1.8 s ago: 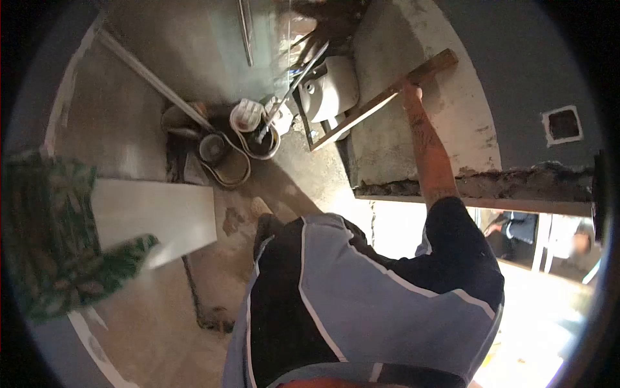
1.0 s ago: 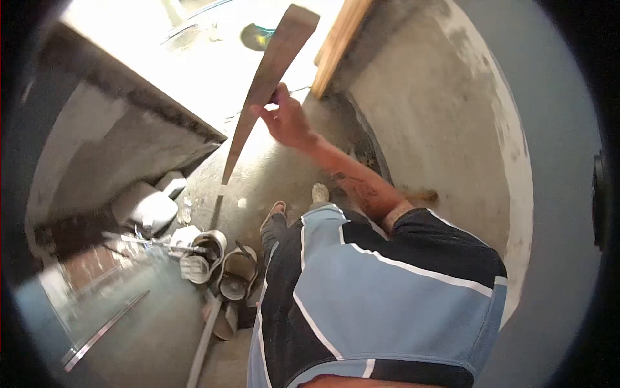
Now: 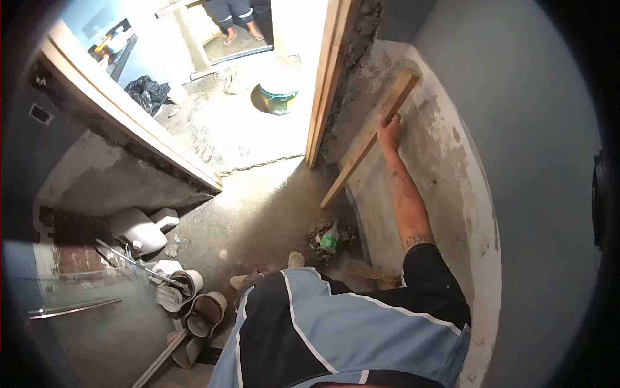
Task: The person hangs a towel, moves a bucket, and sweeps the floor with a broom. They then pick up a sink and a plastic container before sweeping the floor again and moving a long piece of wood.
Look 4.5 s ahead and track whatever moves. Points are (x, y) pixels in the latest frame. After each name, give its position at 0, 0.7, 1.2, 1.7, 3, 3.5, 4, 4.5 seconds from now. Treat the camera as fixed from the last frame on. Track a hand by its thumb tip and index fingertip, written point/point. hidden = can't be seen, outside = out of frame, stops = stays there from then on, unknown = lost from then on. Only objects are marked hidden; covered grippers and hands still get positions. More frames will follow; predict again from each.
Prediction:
long wooden plank: (366, 145) (348, 182) stops
left hand: (223, 334)/(228, 336) (241, 373)/(242, 378) unknown
right hand: (380, 115)/(392, 113) (277, 156)/(283, 144) (198, 267)/(207, 265) unknown

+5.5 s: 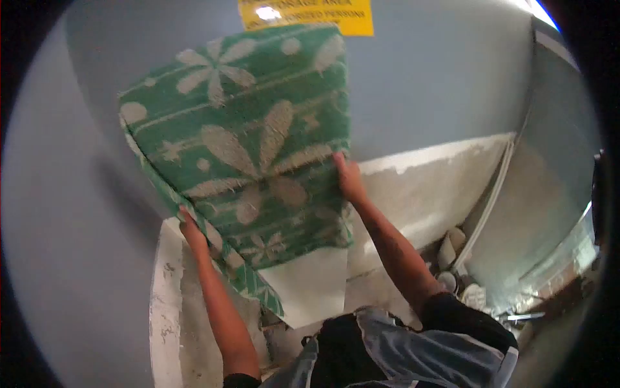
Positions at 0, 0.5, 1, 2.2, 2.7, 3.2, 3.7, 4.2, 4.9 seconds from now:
green floral towel: (252, 165) (249, 167) (257, 181) hidden hidden hidden hidden hidden (284, 234)
beige mop bucket with black handle: (447, 282) (447, 282) (447, 282) (447, 282) (437, 296) (449, 291) (450, 293) (457, 294) (458, 301)
left hand: (180, 207)/(187, 210) (198, 197)/(186, 198) (306, 285)/(296, 282) (442, 307)/(439, 302) (435, 316)/(434, 315) (456, 284)/(450, 284) (453, 292)/(446, 292) (462, 284)/(455, 285) (478, 284)/(477, 279)
right hand: (332, 154)/(331, 158) (337, 188)/(345, 180) outside (439, 334)/(450, 345) (444, 339)/(454, 347) (443, 339)/(454, 346) (441, 339)/(451, 347) (453, 338)/(456, 349) (391, 356)/(381, 353)

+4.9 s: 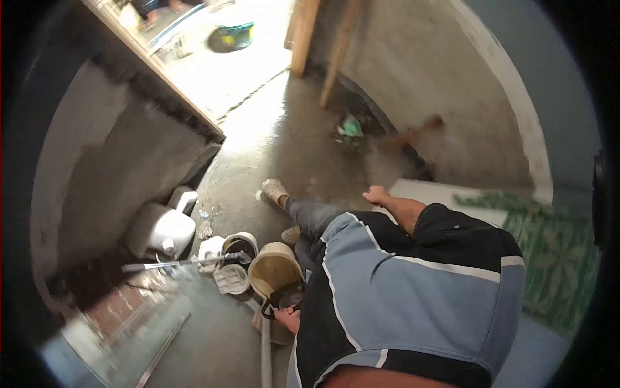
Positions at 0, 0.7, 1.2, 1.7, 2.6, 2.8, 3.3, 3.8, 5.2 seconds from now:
beige mop bucket with black handle: (277, 277) (290, 232) (361, 195) (368, 235) (379, 224) (388, 209) (388, 192) (388, 186) (388, 186)
brown stick broom: (412, 135) (412, 135) (412, 135) (412, 135) (412, 135) (412, 135) (412, 135) (412, 135) (354, 271)
left hand: (272, 305)/(279, 311) (284, 242)/(282, 242) (358, 188)/(352, 194) (374, 232)/(375, 226) (389, 228)/(385, 220) (395, 213)/(392, 205) (398, 192)/(395, 186) (416, 150)/(426, 150) (353, 279)/(353, 275)
right hand: (361, 194)/(369, 194) (401, 246)/(396, 252) (366, 301)/(357, 301) (275, 304)/(274, 301) (281, 293)/(274, 286) (275, 244)/(269, 238) (274, 218)/(265, 211) (329, 189)/(316, 196) (383, 288)/(372, 302)

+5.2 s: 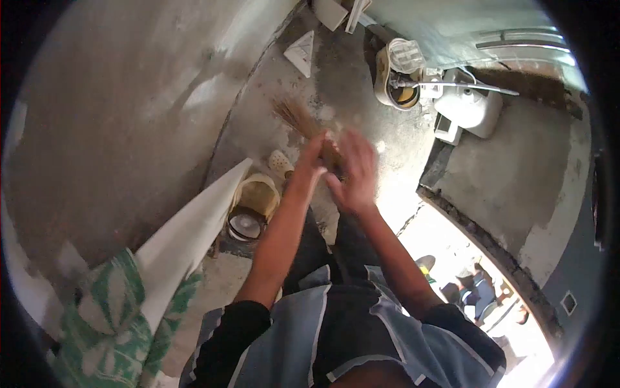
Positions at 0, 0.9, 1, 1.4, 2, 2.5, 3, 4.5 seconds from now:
brown stick broom: (310, 131) (267, 156) (259, 154) (292, 127) (271, 105) (292, 101) (300, 89) (313, 69)
white triangular plastic container: (301, 53) (301, 53) (301, 53) (299, 59) (328, 53) (335, 80) (360, 175) (330, 228)
left hand: (324, 128)/(326, 135) (277, 149)/(283, 155) (280, 151)/(282, 157) (306, 152)/(289, 146) (281, 133)/(269, 118) (289, 126)/(284, 106) (289, 109)/(287, 92) (301, 89)/(292, 86)
right hand: (327, 170)/(341, 138) (302, 130)/(305, 120) (312, 111)/(318, 103) (298, 67)/(307, 69) (330, 68)/(335, 66) (334, 98)/(338, 97) (349, 187)/(353, 182) (300, 89)/(289, 91)

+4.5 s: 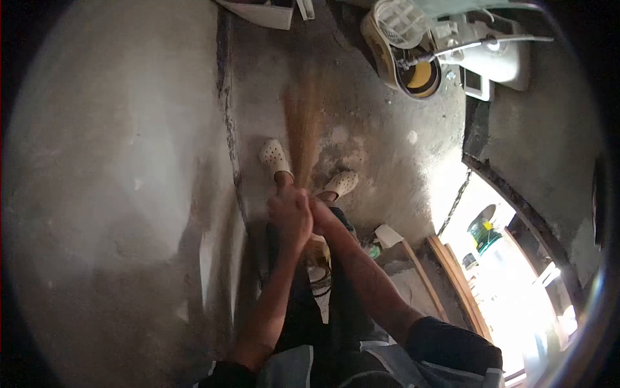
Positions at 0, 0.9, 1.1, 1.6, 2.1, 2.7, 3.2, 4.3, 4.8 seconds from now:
brown stick broom: (304, 160) (358, 197) (388, 208) (373, 123) (403, 153) (523, 165) (496, 176) (445, 328) (496, 271)
long white fluorescent light fixture: (306, 9) (306, 9) (306, 9) (306, 9) hidden hidden outside outside (241, 387)
left hand: (305, 192)/(290, 181) (369, 215)/(361, 215) (381, 233)/(376, 233) (317, 39)/(287, 25) unknown
right hand: (302, 188)/(291, 190) (365, 205)/(357, 202) (383, 220)/(375, 213) (382, 130)/(367, 129) (412, 185)/(395, 191) (526, 138)/(528, 156) (470, 162)/(469, 191) (440, 334)/(428, 330) (499, 264)/(492, 273)

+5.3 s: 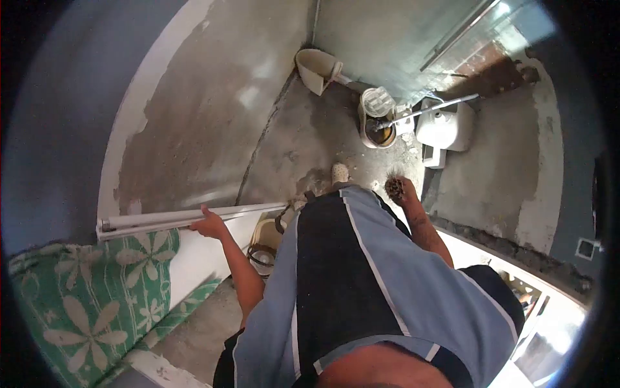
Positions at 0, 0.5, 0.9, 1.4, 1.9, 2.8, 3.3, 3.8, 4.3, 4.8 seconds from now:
brown stick broom: (394, 184) (382, 156) (342, 111) (340, 99) (335, 123) (344, 121) (329, 125) (328, 125) (331, 107) (307, 98)
long white fluorescent light fixture: (194, 218) (197, 219) (246, 193) stops
cream ceramic sink pedestal: (317, 70) (317, 70) (317, 70) (317, 70) (312, 69) (302, 103) (272, 154) (272, 141) (287, 102) (287, 102)
left hand: (204, 202)/(192, 220) (210, 199)/(197, 218) (252, 201)/(241, 214) (298, 89)/(289, 94) (311, 72)/(308, 78) (301, 111)/(300, 116) (290, 161)/(283, 164) (289, 151)/(281, 151) (315, 107)/(314, 116) (307, 102)/(303, 98)
right hand: (396, 174)/(392, 176) (384, 143)/(376, 148) (341, 107)/(336, 112) (337, 102)/(334, 107) (330, 128)/(331, 133) (336, 130)/(336, 134) (328, 140)/(329, 142) (325, 136)/(328, 139) (331, 110)/(326, 114) (330, 120)/(336, 121)

